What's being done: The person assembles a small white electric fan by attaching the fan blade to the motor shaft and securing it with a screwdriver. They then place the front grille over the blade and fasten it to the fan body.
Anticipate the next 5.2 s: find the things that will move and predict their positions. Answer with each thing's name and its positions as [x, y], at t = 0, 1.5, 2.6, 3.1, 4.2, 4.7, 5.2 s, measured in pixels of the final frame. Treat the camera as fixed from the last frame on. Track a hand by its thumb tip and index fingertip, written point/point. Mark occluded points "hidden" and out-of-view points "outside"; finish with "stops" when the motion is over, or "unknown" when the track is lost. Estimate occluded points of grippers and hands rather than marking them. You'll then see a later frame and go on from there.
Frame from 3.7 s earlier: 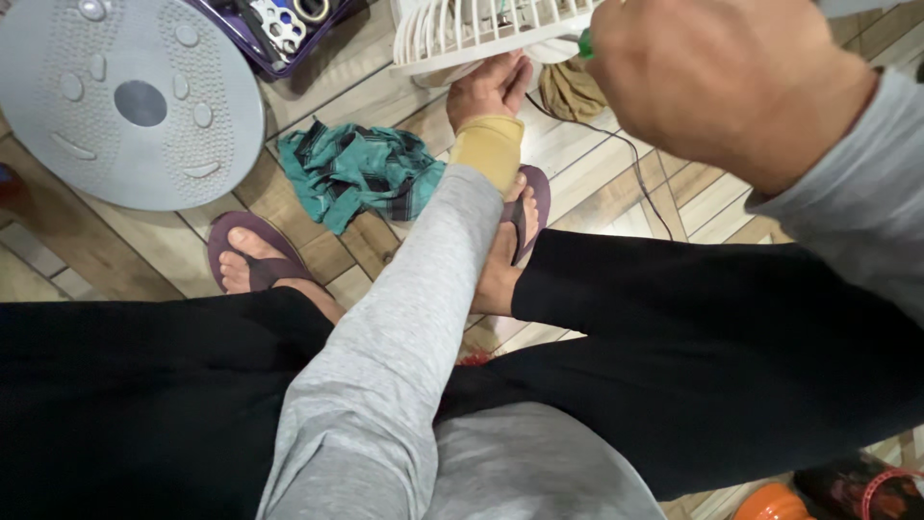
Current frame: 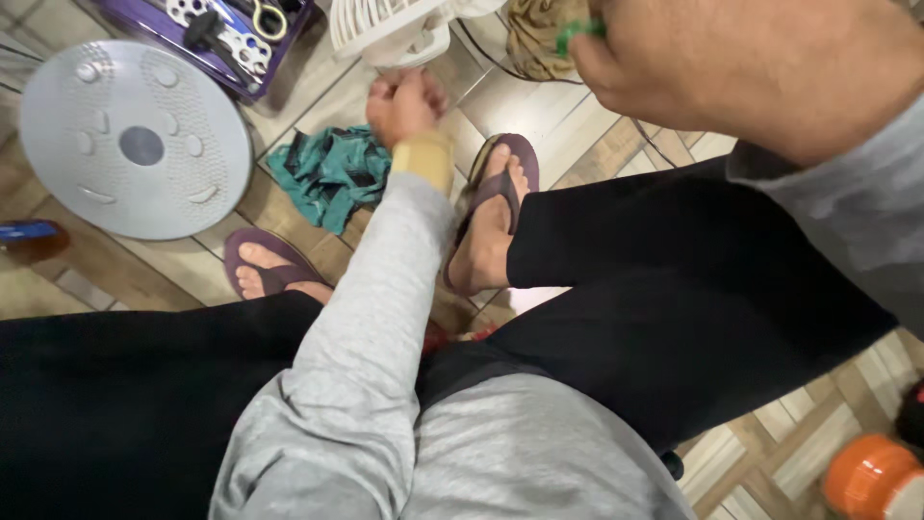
white electric fan body with rear grille: [397, 26] outside outside outside outside outside outside
white plastic fan blade: [476, 7] [476, 7] outside outside outside outside outside
green-handled screwdriver: [572, 36] [536, 151] [568, 128] stops
left hand: [418, 74]/[412, 68] outside outside outside outside unknown
right hand: [604, 43]/[650, 36] [542, 100]/[550, 101] outside [490, 6]/outside [485, 12]/outside [468, 16]/outside [495, 118]/[499, 80]

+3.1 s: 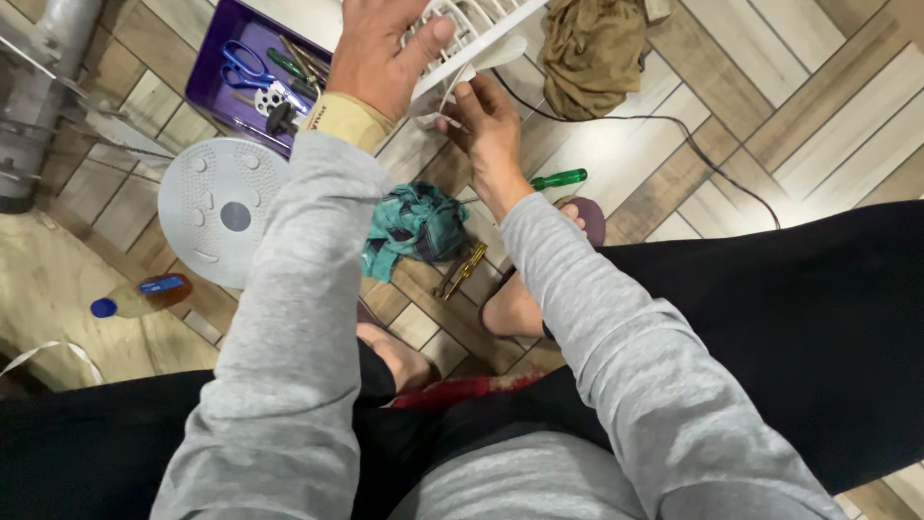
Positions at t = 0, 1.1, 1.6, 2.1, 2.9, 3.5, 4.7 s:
white electric fan body with rear grille: [462, 29] [473, 48] [453, 56] [429, 66] [383, 101] stops
white plastic fan blade: [479, 61] [493, 64] [488, 73] [462, 78] [459, 63] [458, 73] [465, 73]
green-handled screwdriver: [540, 182] [540, 182] [540, 182] [540, 182] [553, 117] [359, 119] [366, 111]
left hand: [444, 33]/outside [454, 50]/[443, 14] unknown
right hand: [463, 87]/[455, 79] [455, 94]/[466, 72] [446, 96]/[475, 65] [492, 174]/[491, 141] [592, 134]/[570, 112] [418, 106]/[409, 98] [417, 99]/[420, 105]

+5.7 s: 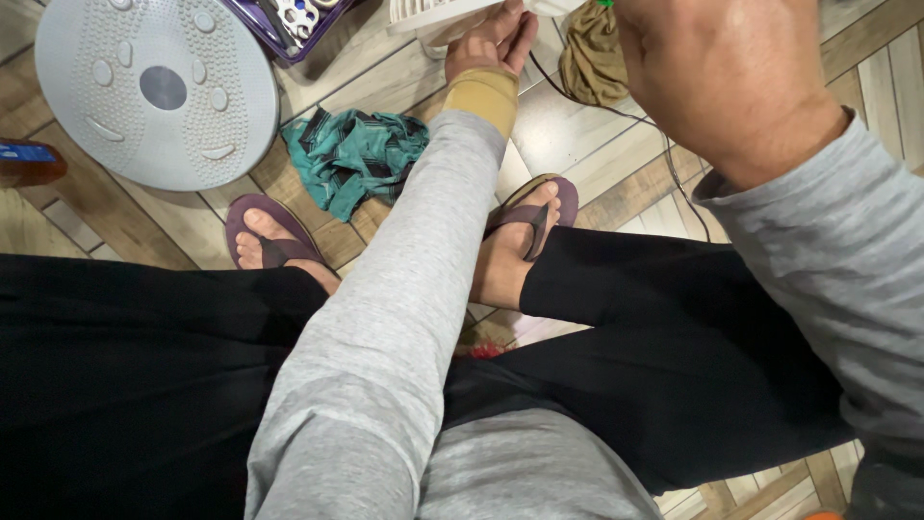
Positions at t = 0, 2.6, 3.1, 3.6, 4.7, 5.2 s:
white plastic fan blade: [543, 6] hidden hidden outside stops
green-handled screwdriver: [605, 3] hidden hidden hidden [503, 164] [527, 162]
teal and black cloth: [354, 157] [354, 157] [354, 157] [354, 157] [354, 157] [446, 186]
left hand: [509, 8]/[505, 4] [491, 25]/[507, 4] [484, 19]/[505, 4] [491, 25]/[507, 2] [299, 120]/[297, 101] [498, 45]/outside

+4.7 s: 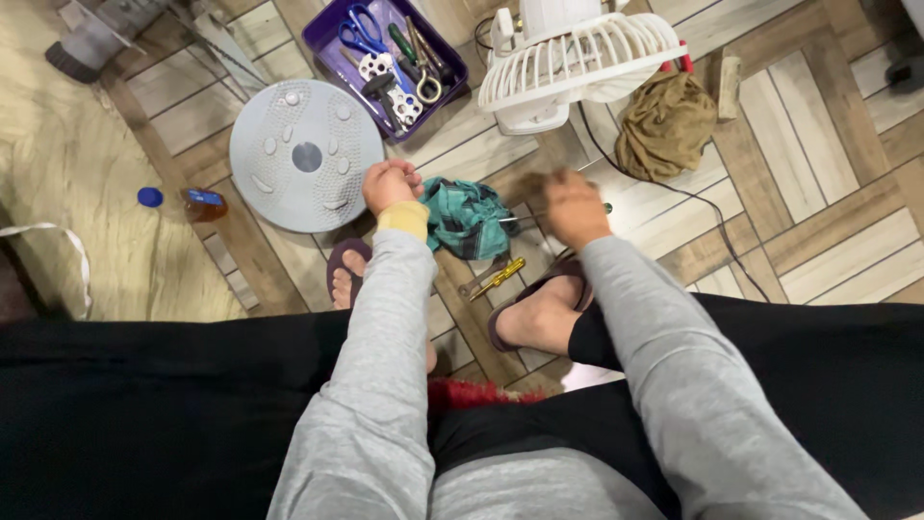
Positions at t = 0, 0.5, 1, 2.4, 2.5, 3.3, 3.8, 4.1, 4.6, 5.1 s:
white electric fan body with rear grille: [570, 61] [570, 61] [579, 31] [613, 40] [622, 38] [633, 42] [631, 52] [626, 42] [625, 55] [623, 50]
teal and black cloth: [466, 217] [491, 219] [641, 50] [605, 154] [640, 104] [608, 136] [622, 102] [544, 157] [510, 184] [516, 211]
left hand: [400, 172]/[401, 158] [530, 116]/[527, 21] [573, 82]/[605, 18] [600, 95]/[641, 18] [600, 91]/[642, 15] [608, 92]/[651, 21] [612, 88]/[651, 24] [606, 87]/[644, 17] [608, 108]/[638, 23] [577, 119]/[569, 26]
right hand: [546, 205]/[544, 181] [507, 214]/[515, 199] [665, 4]/outside [621, 142]/[636, 142] [612, 109]/[641, 111] [629, 128]/[644, 129] [594, 126]/[613, 120] [558, 152]/[567, 140] [526, 175]/[531, 171] [528, 192]/[542, 195]

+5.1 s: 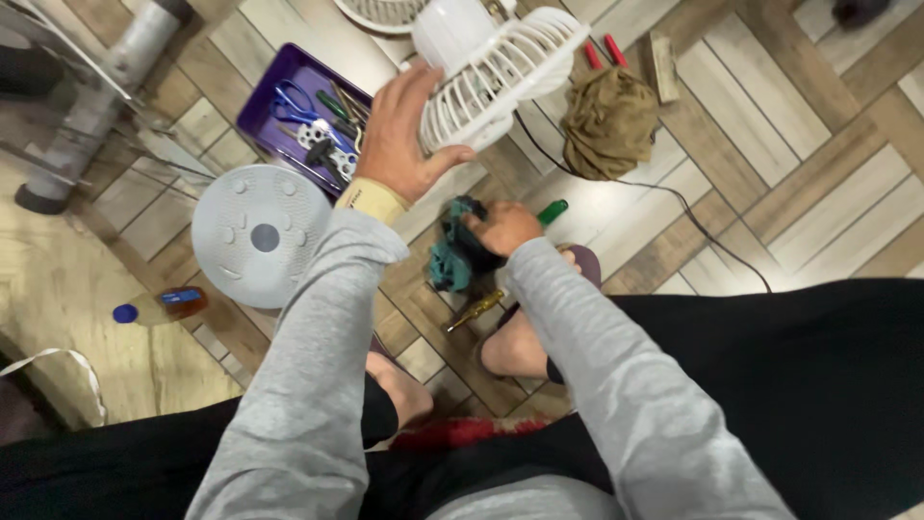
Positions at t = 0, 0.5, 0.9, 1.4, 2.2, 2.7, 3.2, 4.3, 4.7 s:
white electric fan body with rear grille: [491, 72] [462, 52] [462, 52] [462, 52] [462, 52] [462, 52] [462, 52] [420, 9] outside
white plastic fan blade: [531, 84] [531, 84] [531, 84] [531, 84] [531, 84] [531, 84] [531, 84] [531, 84] [398, 1]
teal and black cloth: [462, 243] [419, 229] stops
white spiral front fan grille: [384, 9] [384, 9] [384, 9] [384, 9] outside outside outside outside outside
left hand: [468, 147]/[430, 65] [302, 78]/[298, 70] outside outside outside outside outside [418, 65]/outside outside
right hand: [470, 221]/[487, 220] [528, 179]/[557, 181] outside outside outside outside outside outside outside

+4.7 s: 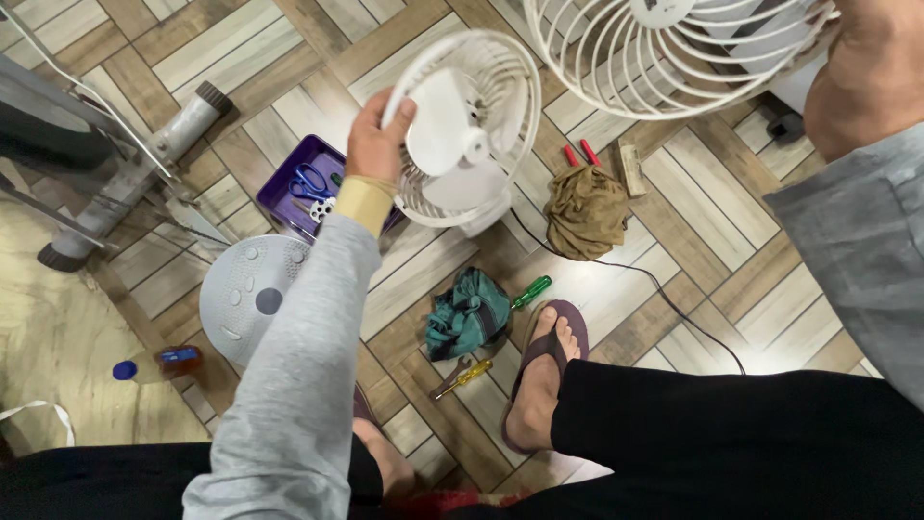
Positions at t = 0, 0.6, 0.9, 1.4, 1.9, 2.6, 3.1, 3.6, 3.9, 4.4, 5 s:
white electric fan body with rear grille: [462, 133] [459, 176] [465, 171] [461, 185] [447, 176] [454, 186] [455, 193] [456, 191] [460, 184] [434, 178] [444, 185]
white plastic fan blade: [471, 144] [464, 178] [471, 169] [464, 183] [448, 184] [459, 201] [459, 209] [461, 205] [465, 197] [442, 187] [453, 193]
white spiral front fan grille: [671, 22] [563, 107] [522, 165] [533, 175] [528, 236] [478, 212] [474, 217] [475, 210] [481, 200] [466, 183] [469, 183]
left hand: [411, 106]/[407, 92] [388, 155]/[413, 163] [409, 163]/[425, 164] [417, 169]/[426, 164] [408, 156]/[396, 137] [429, 173]/[422, 148] [426, 175]/[425, 151] [427, 196]/[425, 151] [423, 192]/[413, 148] [398, 187]/[389, 154] [423, 199]/[398, 167]
right hand: [828, 5]/[816, 26] [653, 75]/[645, 65] [594, 116]/[573, 105] [590, 124]/[575, 91] [594, 212]/[566, 160] [515, 179]/[474, 133] [507, 182]/[476, 130] [494, 175]/[476, 128] [491, 153]/[494, 110] [475, 219]/[509, 159] [433, 255]/[475, 175]

